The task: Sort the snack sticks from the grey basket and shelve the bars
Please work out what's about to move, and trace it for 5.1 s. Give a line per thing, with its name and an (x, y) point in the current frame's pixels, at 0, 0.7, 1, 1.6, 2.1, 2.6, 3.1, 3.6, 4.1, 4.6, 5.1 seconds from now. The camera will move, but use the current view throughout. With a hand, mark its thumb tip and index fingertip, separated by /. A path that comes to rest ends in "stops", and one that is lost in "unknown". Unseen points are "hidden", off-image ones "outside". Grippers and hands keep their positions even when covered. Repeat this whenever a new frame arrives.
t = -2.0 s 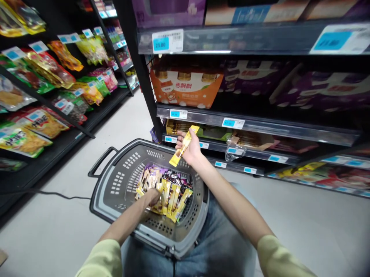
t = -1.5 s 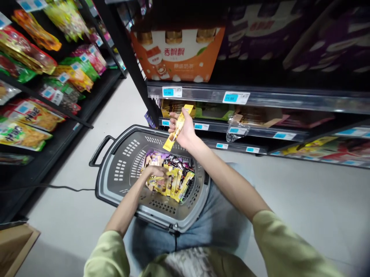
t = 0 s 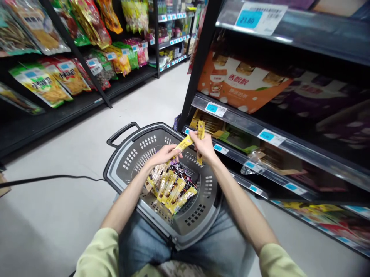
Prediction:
yellow snack stick: (201, 142) (192, 146) (195, 144) (196, 142) (195, 138) (199, 132) (193, 137) (189, 137) (194, 130) stops
yellow snack stick: (182, 145) (179, 150) (176, 146) (181, 149) (179, 147) (177, 145) (168, 144) (173, 145) (179, 143) (185, 135) (186, 134)
left hand: (182, 151)/(181, 154) (187, 150)/(188, 149) (188, 155)/(182, 147) (189, 165)/(188, 154) (189, 162)/(186, 151) (187, 155)/(182, 149) (174, 137)/(171, 146) (180, 142)/(177, 150) (185, 148)/(184, 153) (185, 148)/(186, 154) (184, 147)/(185, 151)
right hand: (189, 131)/(190, 136) (190, 126)/(186, 138) (202, 120)/(197, 135) (196, 124)/(196, 140) (186, 131)/(192, 145) (184, 132)/(194, 145) (179, 139)/(189, 148) (178, 138)/(184, 144) (180, 135)/(184, 139) (177, 142)/(179, 140) (178, 141)/(179, 141)

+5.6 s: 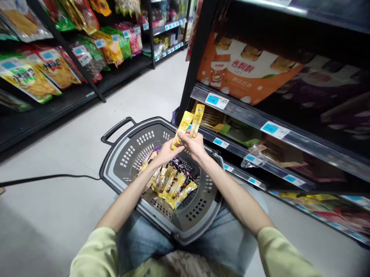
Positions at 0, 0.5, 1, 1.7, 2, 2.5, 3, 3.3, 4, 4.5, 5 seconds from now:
yellow snack stick: (196, 125) (201, 123) (189, 130) (206, 123) (203, 121) (214, 118) (206, 123) (210, 123) (198, 128) (199, 128) (203, 124)
yellow snack stick: (182, 130) (183, 136) (178, 135) (182, 143) (180, 142) (186, 139) (186, 137) (187, 133) (183, 132) (186, 128) (187, 130)
left hand: (185, 146)/(183, 143) (186, 148)/(184, 150) (183, 148)/(182, 143) (185, 144)/(185, 148) (185, 145)/(185, 150) (188, 149)/(189, 151) (188, 147)/(189, 149) (185, 144)/(186, 146) (182, 142)/(184, 141) (179, 139)/(180, 138) (178, 140)/(179, 139)
right hand: (178, 132)/(180, 132) (183, 128)/(184, 128) (175, 138)/(177, 138) (187, 129)/(188, 130) (184, 129)/(185, 131) (192, 124)/(193, 126) (187, 132)/(189, 132) (190, 126)/(193, 129) (184, 135)/(186, 135) (184, 133)/(186, 134) (187, 132)/(193, 134)

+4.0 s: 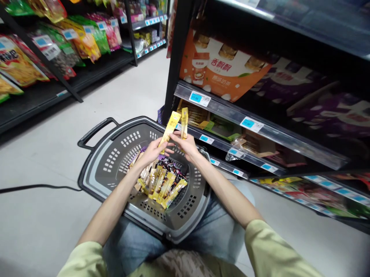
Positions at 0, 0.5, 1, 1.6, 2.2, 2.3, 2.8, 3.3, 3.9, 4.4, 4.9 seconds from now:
yellow snack stick: (184, 126) (185, 126) (189, 122) (216, 130) (199, 127) (201, 125) (204, 123) (194, 123) (171, 129) (168, 126) (165, 128)
yellow snack stick: (169, 131) (172, 127) (174, 129) (199, 121) hidden hidden hidden hidden hidden hidden hidden
left hand: (169, 142)/(171, 140) (166, 139)/(167, 137) (165, 139)/(167, 139) (162, 138)/(164, 133) (166, 144)/(168, 142) (167, 144)/(168, 142) (168, 148)/(168, 147) (167, 149)/(167, 147) (166, 140)/(168, 138) (167, 143)/(164, 137) (167, 145)/(164, 135)
right hand: (170, 134)/(173, 134) (170, 132)/(173, 133) (174, 131)/(179, 133) (202, 124)/(204, 128) (195, 116)/(195, 121) (195, 116)/(196, 122) (199, 118)/(199, 118) (190, 116)/(188, 119) (161, 134)/(164, 132) (162, 137)/(166, 132) (158, 140)/(163, 134)

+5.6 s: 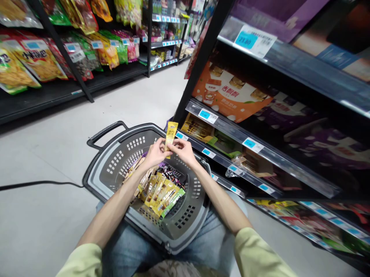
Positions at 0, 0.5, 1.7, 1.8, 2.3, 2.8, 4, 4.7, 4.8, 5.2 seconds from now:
yellow snack stick: (170, 138) (172, 139) (171, 150) (172, 149) (172, 147) (173, 144) (178, 139) stops
left hand: (172, 153)/(169, 144) (172, 152)/(171, 144) (176, 153)/(173, 149) (177, 154)/(175, 150) (177, 153)/(177, 151) (176, 151)/(172, 155) stops
right hand: (167, 146)/(170, 145) (169, 143)/(171, 146) (171, 143)/(172, 146) (172, 142)/(172, 146) (173, 140)/(173, 143) (175, 138)/(175, 143) (176, 137)/(176, 144) (175, 138)/(173, 146) (175, 138)/(173, 146) (180, 135)/(178, 148)

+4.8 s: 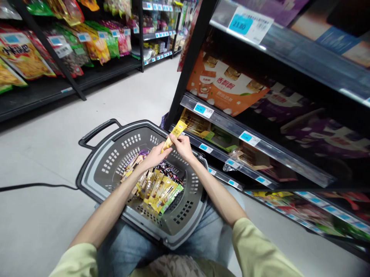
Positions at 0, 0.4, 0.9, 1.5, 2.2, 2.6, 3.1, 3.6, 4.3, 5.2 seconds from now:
yellow snack stick: (173, 136) (174, 136) (173, 136) (174, 139) (188, 126) (193, 124) hidden hidden hidden hidden
left hand: (171, 149)/(168, 152) (172, 149)/(169, 152) (172, 151)/(170, 151) (169, 151)/(168, 150) (169, 147)/(169, 145) (165, 156)/(163, 153) (164, 156)/(162, 153) (162, 158)/(159, 157) (167, 159)/(163, 158) (158, 148)/(154, 151)
right hand: (170, 135)/(169, 143) (174, 131)/(173, 145) (167, 136)/(168, 142) (171, 150)/(162, 145) (188, 128)/(185, 123) (195, 124)/(195, 120) (192, 123)/(191, 122) (198, 155)/(202, 163) (196, 145)/(198, 151) (198, 154)/(194, 140)

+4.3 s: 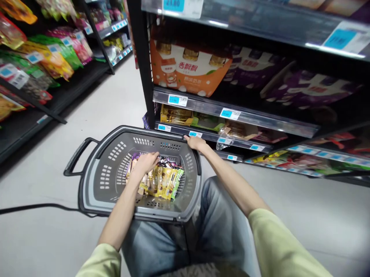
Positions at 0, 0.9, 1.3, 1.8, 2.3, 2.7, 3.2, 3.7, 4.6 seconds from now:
left hand: (159, 158)/(156, 157) (148, 150)/(146, 153) (141, 164)/(140, 166) (151, 181)/(148, 178) (149, 180)/(149, 178) (151, 179)/(151, 176) (148, 175)/(148, 171) (152, 175)/(150, 171) (133, 158)/(135, 157)
right hand: (184, 135)/(189, 140) (188, 144)/(180, 132) (186, 146)/(175, 135) (184, 148)/(175, 136) (185, 147)/(178, 134) (183, 146)/(179, 136) (166, 167)/(162, 165) (172, 173)/(169, 170) (154, 153)/(153, 152)

